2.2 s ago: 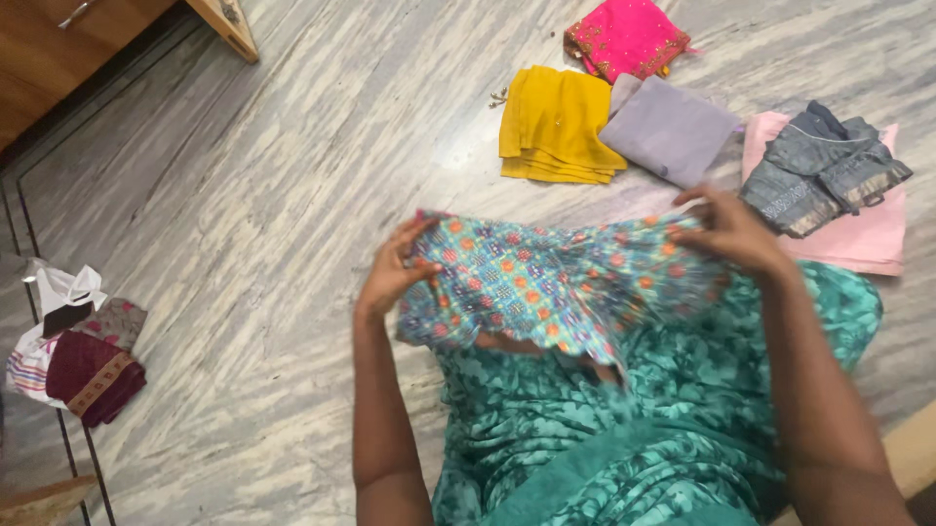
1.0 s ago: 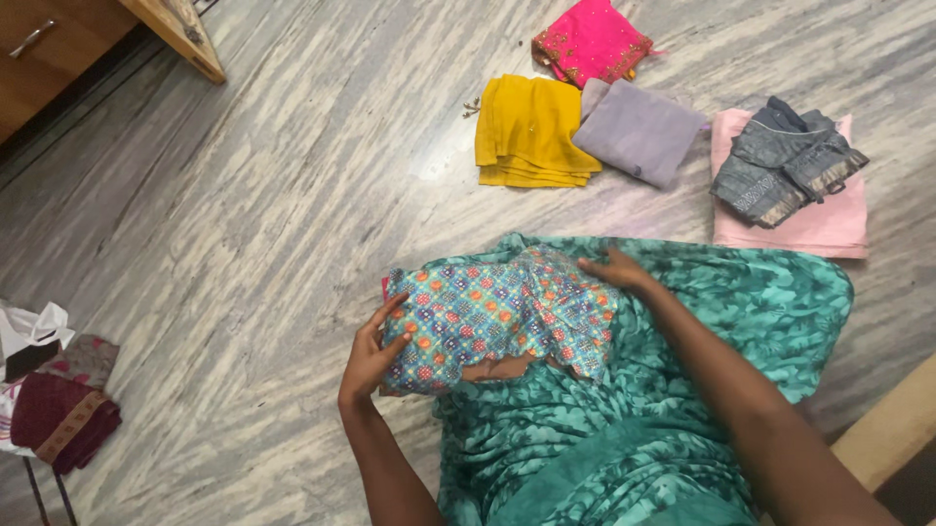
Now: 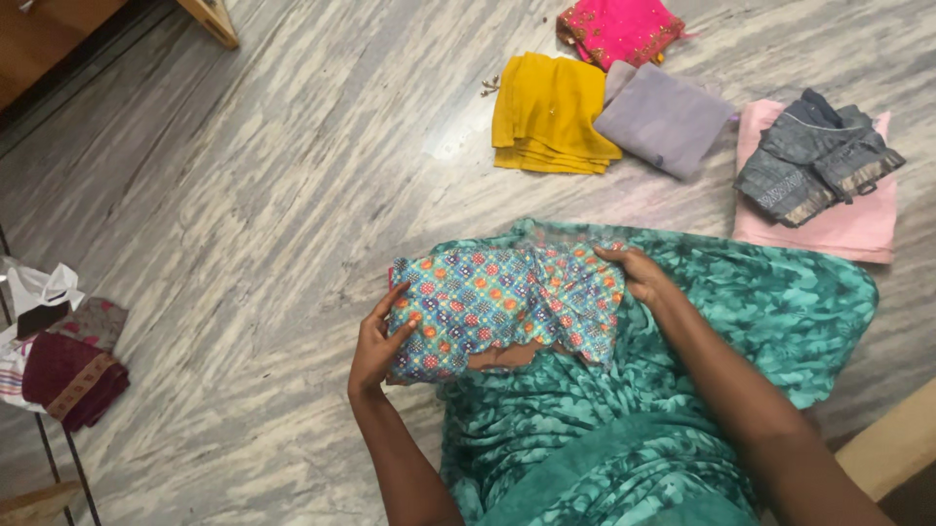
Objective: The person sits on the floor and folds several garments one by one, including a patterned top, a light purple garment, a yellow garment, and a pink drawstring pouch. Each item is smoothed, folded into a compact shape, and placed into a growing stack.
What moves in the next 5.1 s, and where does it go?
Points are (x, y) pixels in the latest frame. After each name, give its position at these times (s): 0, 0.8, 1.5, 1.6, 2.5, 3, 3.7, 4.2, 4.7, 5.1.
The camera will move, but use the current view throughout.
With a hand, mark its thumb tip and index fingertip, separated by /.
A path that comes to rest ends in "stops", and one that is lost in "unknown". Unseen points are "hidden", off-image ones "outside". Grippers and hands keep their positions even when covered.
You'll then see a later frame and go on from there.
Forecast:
multicolored patterned top: (506, 307) (477, 301) (519, 311) (534, 321) (707, 196) (841, 159) (860, 163) stops
left hand: (419, 321)/(408, 282) (411, 326)/(397, 288) (467, 341)/(458, 287) (518, 346)/(493, 284) (567, 405)/(592, 383) (586, 473)/(611, 452) (495, 383)/(505, 363) (526, 250)/(518, 228) (556, 247)/(546, 237) (559, 242)/(551, 232)
right hand: (599, 244)/(590, 242) (560, 319)/(553, 269) (552, 310)/(548, 294) (549, 314)/(542, 296) (741, 206)/(773, 172) (848, 197)/(855, 200) (822, 210)/(853, 195) (728, 196)/(749, 175) (653, 182)/(675, 138) (652, 180)/(654, 177)

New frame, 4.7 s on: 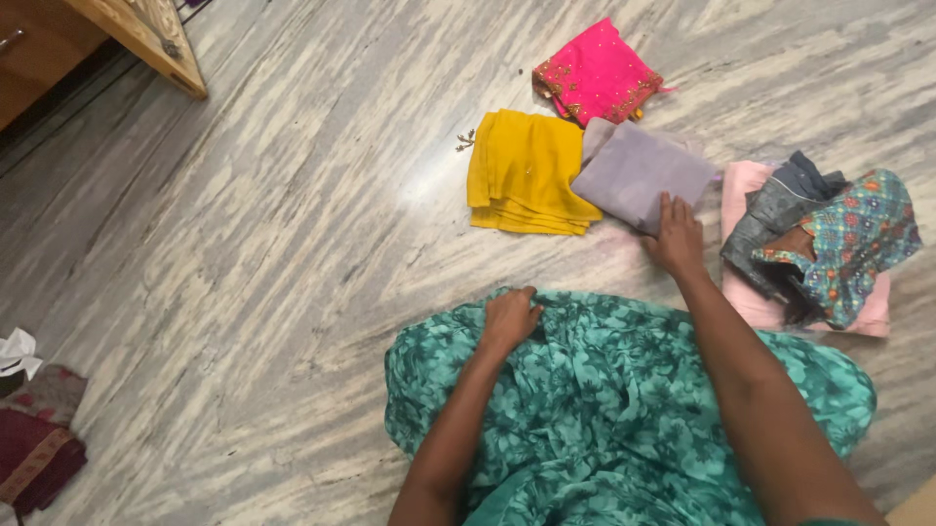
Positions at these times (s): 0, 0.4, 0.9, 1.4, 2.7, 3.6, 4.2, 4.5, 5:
light purple drawstring garment: (642, 177) (632, 182) (581, 287) (508, 332) (538, 335) (573, 294) (558, 282) (553, 283) (547, 280)
left hand: (540, 309)/(530, 298) (544, 304)/(536, 291) (530, 262)/(564, 284) (463, 263)/(513, 249) (546, 301)/(549, 256) (526, 286)/(519, 268) (510, 276)/(511, 261) (508, 273)/(510, 259) (489, 263)/(497, 254)
right hand: (643, 237)/(665, 192) (642, 235)/(644, 231) (617, 271)/(615, 275) (606, 343)/(573, 318) (566, 313)/(580, 272) (621, 284)/(624, 255) (574, 310)/(596, 261) (588, 324)/(589, 269) (613, 288)/(603, 258)

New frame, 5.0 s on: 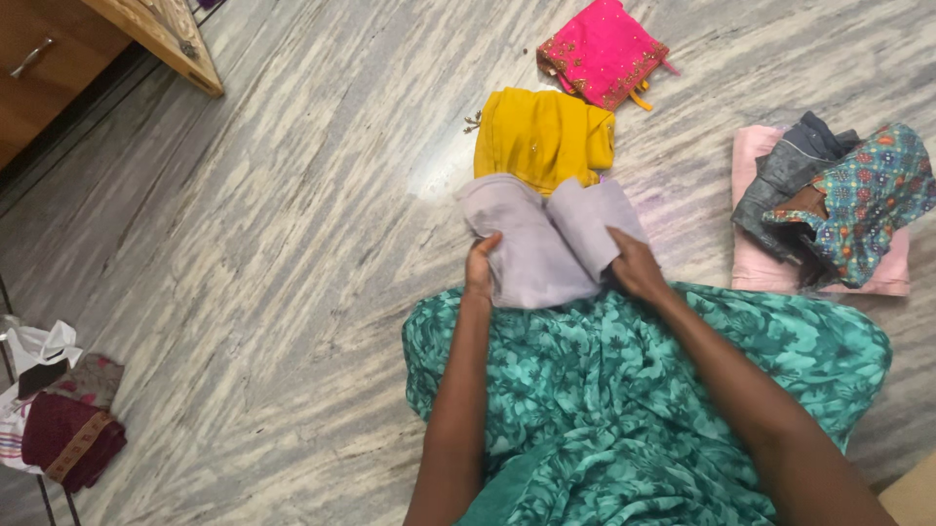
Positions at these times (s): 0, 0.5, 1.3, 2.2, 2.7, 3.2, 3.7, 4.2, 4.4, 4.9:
light purple drawstring garment: (550, 241) (568, 233) (570, 231) (567, 230) (559, 236) (653, 235) (607, 382) stops
left hand: (498, 236)/(505, 228) (446, 230)/(462, 215) (458, 229)/(476, 220) (456, 229)/(471, 220) (454, 229)/(468, 217) (450, 225)/(466, 208) unknown
right hand: (620, 256)/(609, 227) (694, 218)/(721, 205) (601, 277)/(592, 251) (591, 268)/(610, 246) (680, 213)/(678, 203) (837, 313)/(852, 269) outside/(643, 513) outside outside/(637, 520) outside

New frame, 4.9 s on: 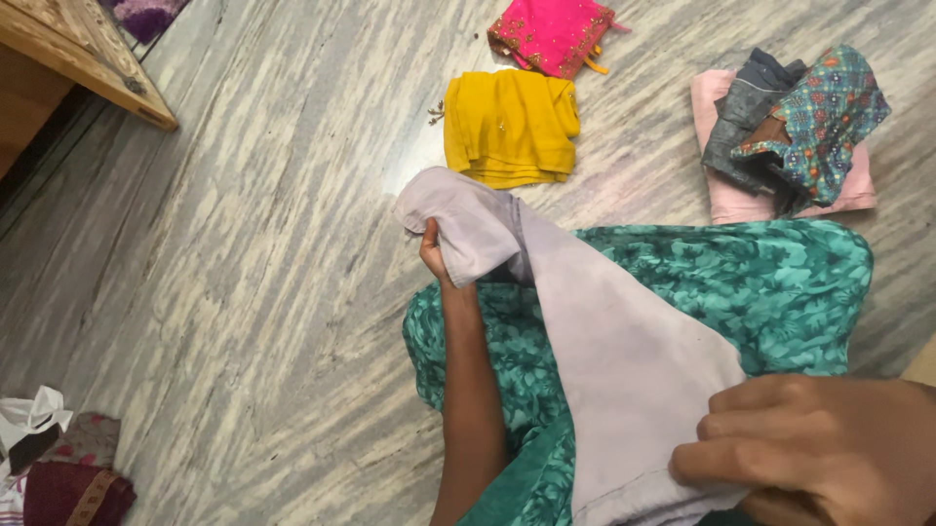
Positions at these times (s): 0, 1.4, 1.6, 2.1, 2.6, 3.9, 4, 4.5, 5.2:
light purple drawstring garment: (611, 339) (605, 337) (601, 336) (640, 246) (574, 330) (439, 355) (470, 330) (521, 321) (527, 319)
right hand: (742, 500)/(679, 470) (727, 498)/(669, 459) (711, 489)/(658, 457) (754, 237)/(772, 198) (835, 189)/(873, 136) (670, 206)/(669, 199) (735, 173)/(737, 170) (778, 249)/(788, 220) (784, 251)/(804, 246)

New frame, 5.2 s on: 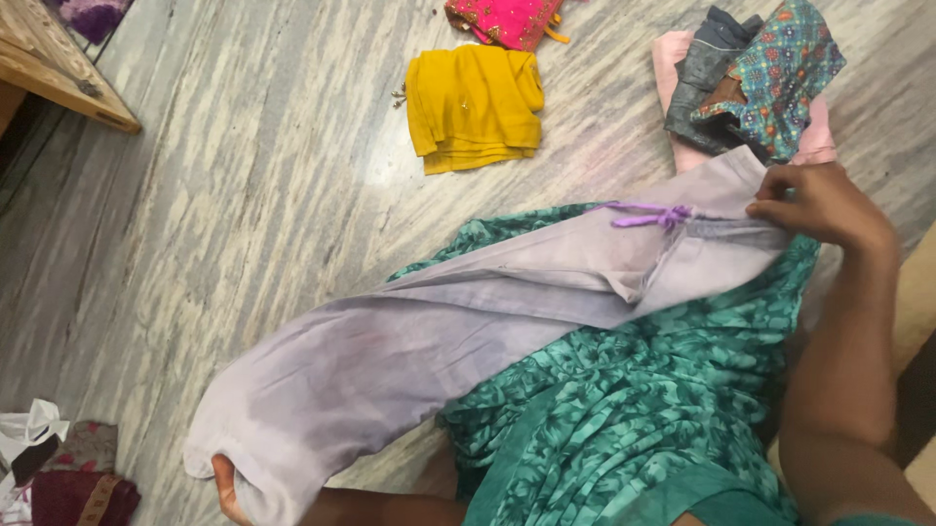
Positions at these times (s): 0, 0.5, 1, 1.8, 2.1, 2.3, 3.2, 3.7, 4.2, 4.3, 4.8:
light purple drawstring garment: (483, 314) (489, 307) (483, 302) (593, 151) (585, 155) (503, 171) (511, 178) (491, 202) (532, 178) (565, 135) (778, 33)
left hand: (243, 470)/(233, 425) (248, 461)/(237, 421) (212, 401)/(208, 362) (400, 190)/(414, 186) (394, 189)/(410, 183) (395, 189)/(411, 183) (410, 190)/(423, 185) (476, 206)/(486, 201) (426, 185)/(459, 154) (416, 177)/(443, 149) (408, 177)/(428, 155)
right hand: (742, 217)/(762, 209) (782, 185)/(799, 176) (753, 167)/(777, 136) (628, 22)/outside (620, 71)/(636, 23) (553, 164)/(561, 115) (583, 148)/(580, 128) (510, 264)/(493, 205) (557, 174)/(550, 156) (603, 134)/(611, 116) (700, 86)/(727, 18)

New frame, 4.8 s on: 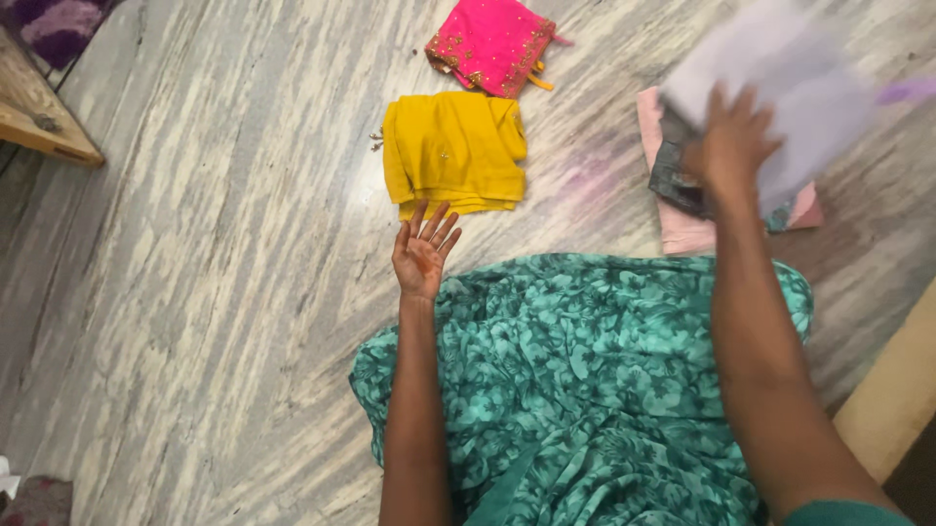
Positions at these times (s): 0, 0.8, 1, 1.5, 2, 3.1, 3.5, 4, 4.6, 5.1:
light purple drawstring garment: (771, 99) (719, 142) stops
yellow garment with tassel ties: (453, 152) (453, 152) (453, 152) (476, 180) (517, 208) (458, 244) (479, 257) (480, 262) (481, 258) (474, 248)
left hand: (403, 222)/(424, 200) (416, 234)/(430, 221) (414, 234)/(427, 223) (403, 231)/(415, 217) (400, 224)/(411, 214) (406, 225)/(426, 211) (438, 222)/(451, 213) (444, 221)/(456, 213) (446, 222)/(456, 212) (421, 221)/(432, 209)
right hand: (694, 143)/(721, 80) (568, 224)/(565, 182) (505, 232)/(492, 193) (529, 231)/(529, 225) (549, 261)/(553, 256) (534, 267)/(542, 226) (541, 254)/(547, 225) (545, 261)/(551, 258) (544, 262)/(549, 256) (561, 219)/(561, 207)

